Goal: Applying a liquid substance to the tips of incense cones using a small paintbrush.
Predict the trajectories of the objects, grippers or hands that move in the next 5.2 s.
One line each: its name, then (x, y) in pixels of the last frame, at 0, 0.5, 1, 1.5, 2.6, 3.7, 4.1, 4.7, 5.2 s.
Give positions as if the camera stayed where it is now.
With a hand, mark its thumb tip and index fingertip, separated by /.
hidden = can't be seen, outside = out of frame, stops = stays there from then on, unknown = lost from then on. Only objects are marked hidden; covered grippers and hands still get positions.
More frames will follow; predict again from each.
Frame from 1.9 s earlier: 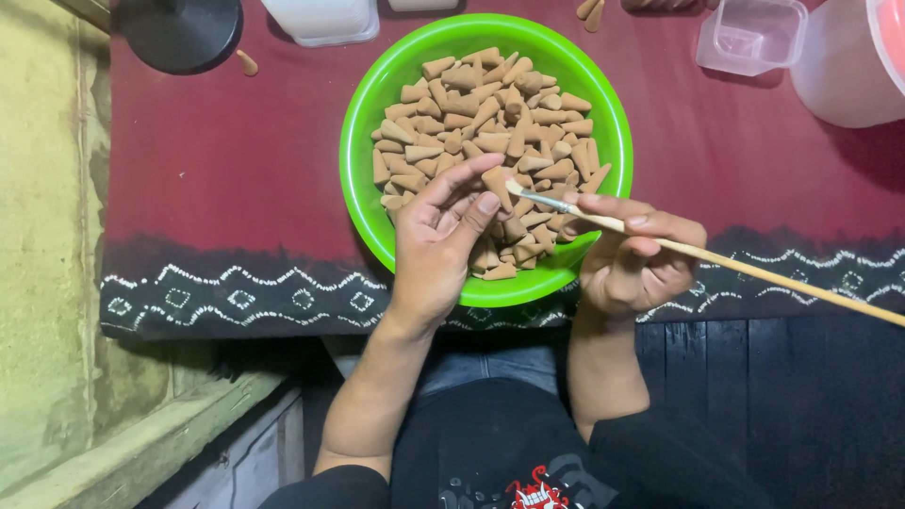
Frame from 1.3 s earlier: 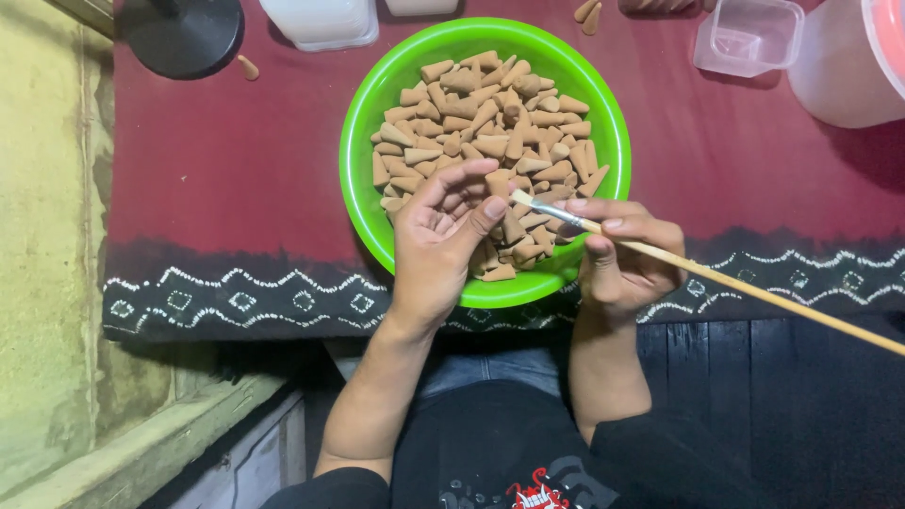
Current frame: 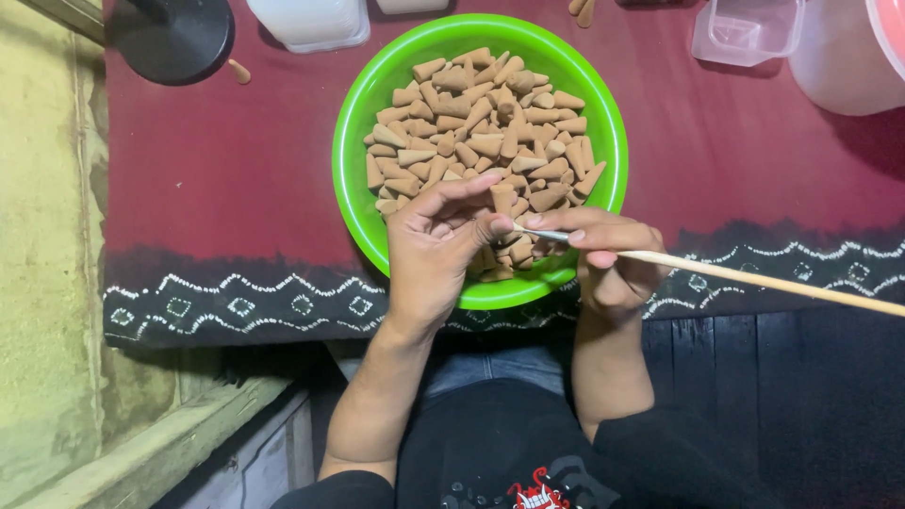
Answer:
long wooden paintbrush: (713, 270) (715, 286) (713, 266) (707, 257) (717, 280) (714, 285) (718, 281) (716, 277) (728, 253)
brown incense cone: (503, 201) (505, 198) (503, 195) (504, 198) (507, 198) (507, 203) (512, 210) (510, 208) (475, 198)
left hand: (512, 217)/(490, 172) (501, 205)/(491, 172) (500, 202)/(492, 168) (499, 203)/(493, 170) (495, 194)/(513, 167) (501, 206)/(496, 177) (505, 209)/(505, 183) (502, 207)/(503, 179) (487, 211)/(479, 175)
right hand: (600, 262)/(571, 241) (597, 247)/(574, 231) (607, 256)/(579, 241) (607, 258)/(574, 246) (619, 243)/(597, 227) (612, 263)/(591, 241) (622, 260)/(597, 238) (603, 247)/(578, 235) (628, 216)/(614, 211)

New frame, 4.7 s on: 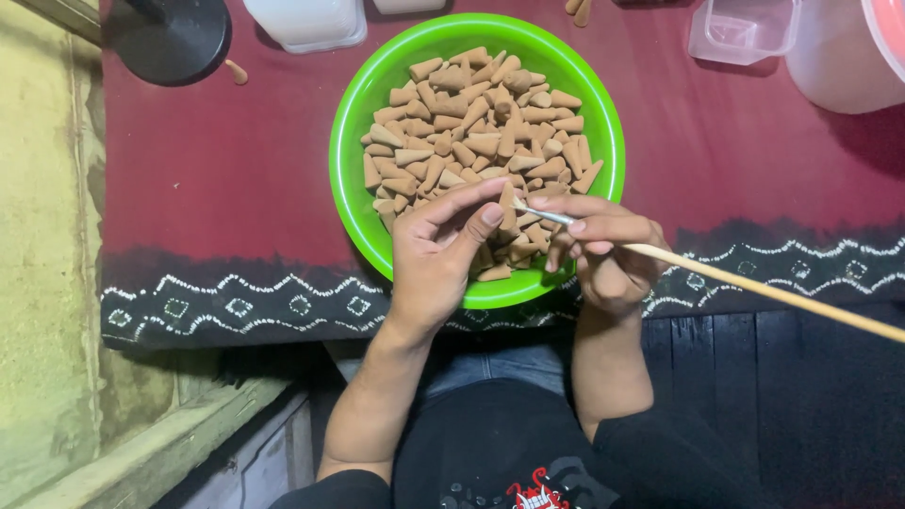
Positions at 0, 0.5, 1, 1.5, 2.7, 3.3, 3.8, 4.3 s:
long wooden paintbrush: (714, 273) (726, 249) (711, 241) (735, 139) (693, 38) (695, 15) (606, 56) (603, 27)
brown incense cone: (508, 205) (475, 194) (215, 104) (226, 102) (241, 99) stops
brown incense cone: hidden hidden hidden hidden hidden (474, 37) (424, 40) (416, 41)
left hand: (500, 204)/(500, 176) (485, 207)/(476, 172) (223, 92)/(230, 82) (237, 97)/(221, 80) (520, 135)/(494, 139) (471, 43)/(488, 15) (427, 47)/(432, 20) (419, 47)/(423, 24)
right hand: (601, 244)/(576, 232) (626, 213)/(612, 208) (606, 202)/(628, 205) (719, 98)/(669, 113) (717, 33)/(751, 17) (724, 33)/(736, 41) (661, 68)/(665, 67) outside

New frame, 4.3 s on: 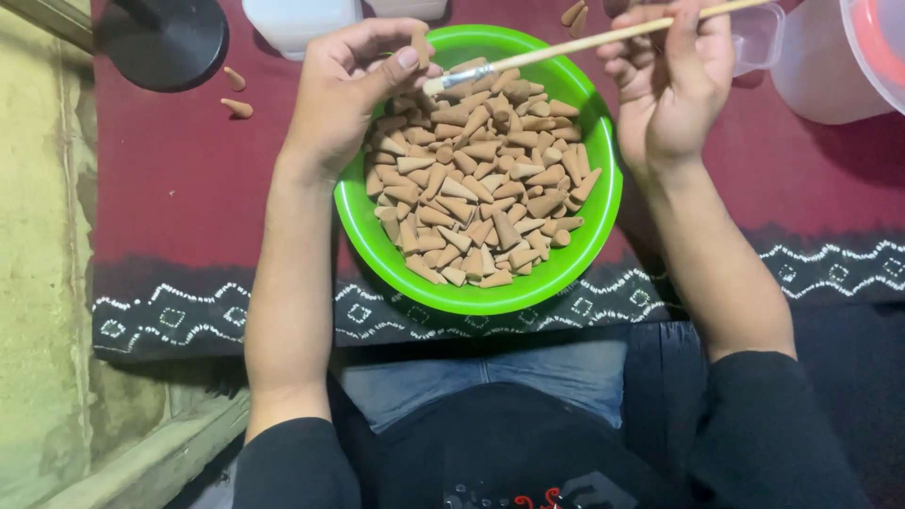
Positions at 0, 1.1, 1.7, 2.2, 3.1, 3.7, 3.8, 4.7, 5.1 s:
long wooden paintbrush: (601, 38) outside (623, 2) outside (624, 3) (629, 21) (628, 13) stops
left hand: (423, 56)/(427, 34) (407, 58)/(412, 27) (409, 53)/(419, 28) (407, 51)/(413, 19) stops
right hand: (686, 6)/(668, 11) outside outside outside outside outside/(670, 1) stops

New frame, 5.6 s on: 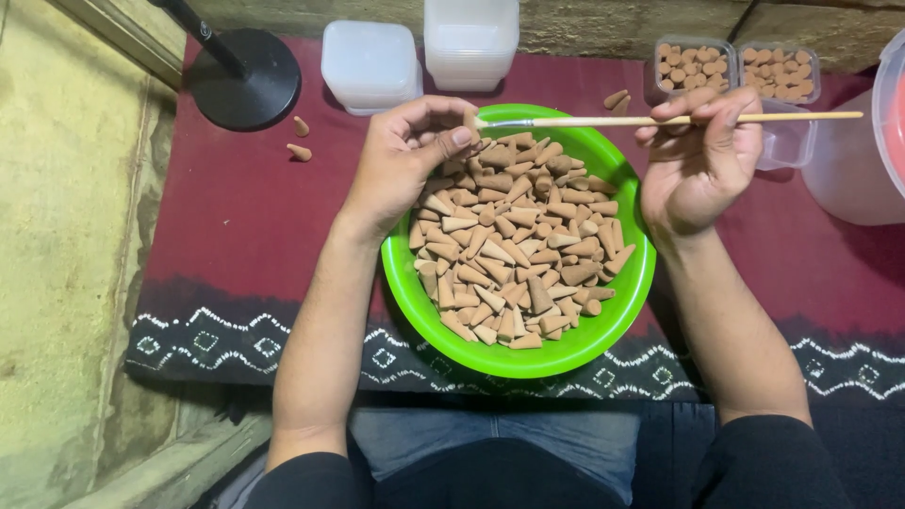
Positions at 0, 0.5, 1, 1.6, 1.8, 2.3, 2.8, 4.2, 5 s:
long wooden paintbrush: (669, 120) (668, 121) (671, 128) (669, 124) (673, 131) (672, 125) (667, 122) (673, 129) (692, 112)
right hand: (727, 102)/(709, 113) (724, 104)/(706, 118) (725, 114)/(705, 125) (725, 109)/(705, 121) (731, 111)/(708, 124) (728, 106)/(706, 120) (728, 110)/(708, 119) (735, 116)/(714, 125) (775, 104)/(746, 103)

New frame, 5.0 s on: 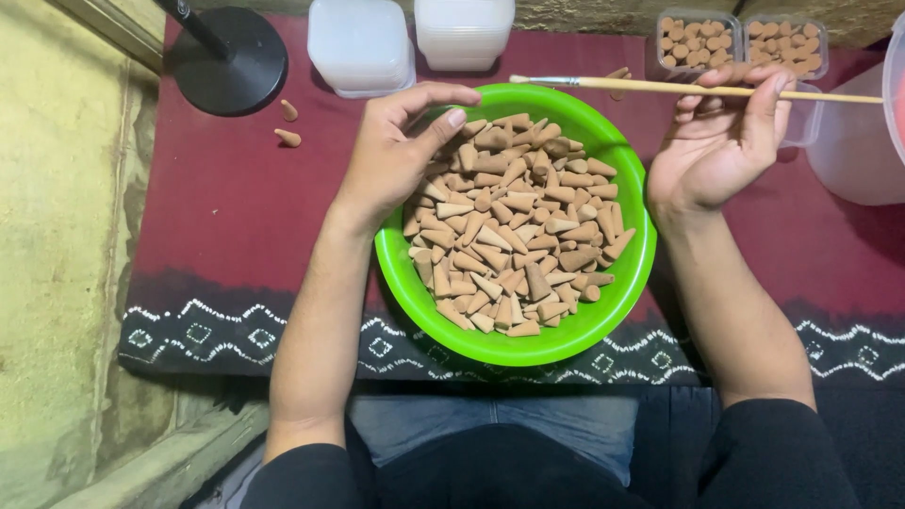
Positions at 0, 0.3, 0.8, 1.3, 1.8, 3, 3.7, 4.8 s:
long wooden paintbrush: (696, 89) (709, 75) (663, 103) (691, 99) (598, 164) (534, 178) stops
left hand: (465, 114)/(477, 95) (475, 122)/(469, 122) (464, 110)/(456, 131) (468, 115)/(456, 140) (467, 119)/(463, 128) (473, 123)/(470, 130) (483, 134)/(479, 141) (523, 275)/(506, 274)
right hand: (782, 79)/(752, 79) (768, 77)/(744, 87) (644, 87)/(627, 98) (674, 87)/(668, 92) (588, 221)/(567, 159) (531, 201)/(510, 175) (533, 188)/(539, 185) (590, 130)/(592, 128)

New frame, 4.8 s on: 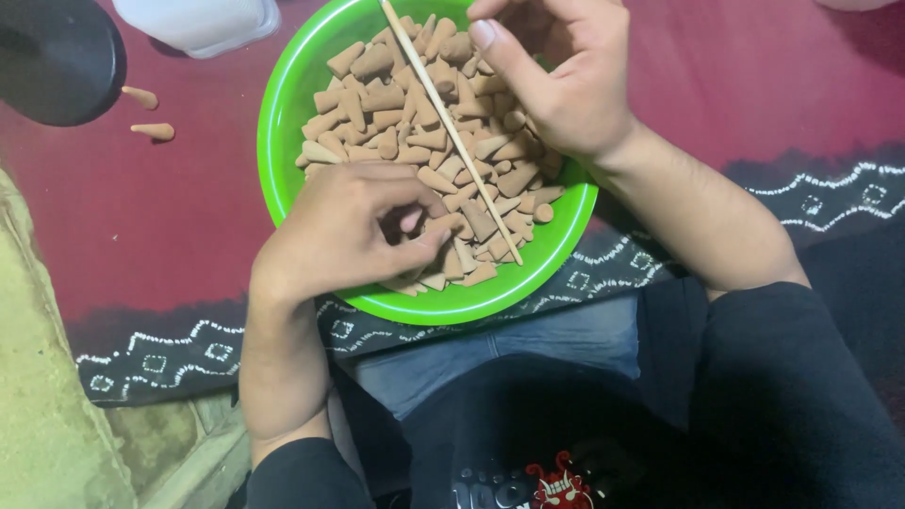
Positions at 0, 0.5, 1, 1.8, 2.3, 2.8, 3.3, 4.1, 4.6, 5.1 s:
long wooden paintbrush: (436, 99) (436, 99) (436, 99) (436, 99) (436, 99) (436, 99) (442, 104) (468, 101) (617, 36) (595, 170)
brown incense cone: (444, 225) (402, 140) (398, 144) (396, 133) (398, 132) hidden hidden hidden hidden hidden
brown incense cone: hidden hidden hidden (514, 78) (514, 63) (431, 145) (406, 112) (412, 140) hidden hidden
left hand: (452, 228)/(436, 229) (410, 143)/(394, 144) (397, 151)/(393, 139) (395, 136)/(402, 115) (396, 135)/(402, 116) (428, 168)/(418, 144) (395, 130)/(401, 130) (385, 142)/(383, 131) (307, 88)/(315, 108) (253, 69)/(274, 76)
right hand: (476, 23)/(478, 20) outside/(513, 13) (520, 48)/(512, 23) (544, 116)/(511, 69) (556, 62)/(561, 22) (449, 135)/(454, 91) (443, 143)/(442, 98) (483, 121)/(470, 123) (603, 23)/(632, 26) (467, 131)/(458, 93)

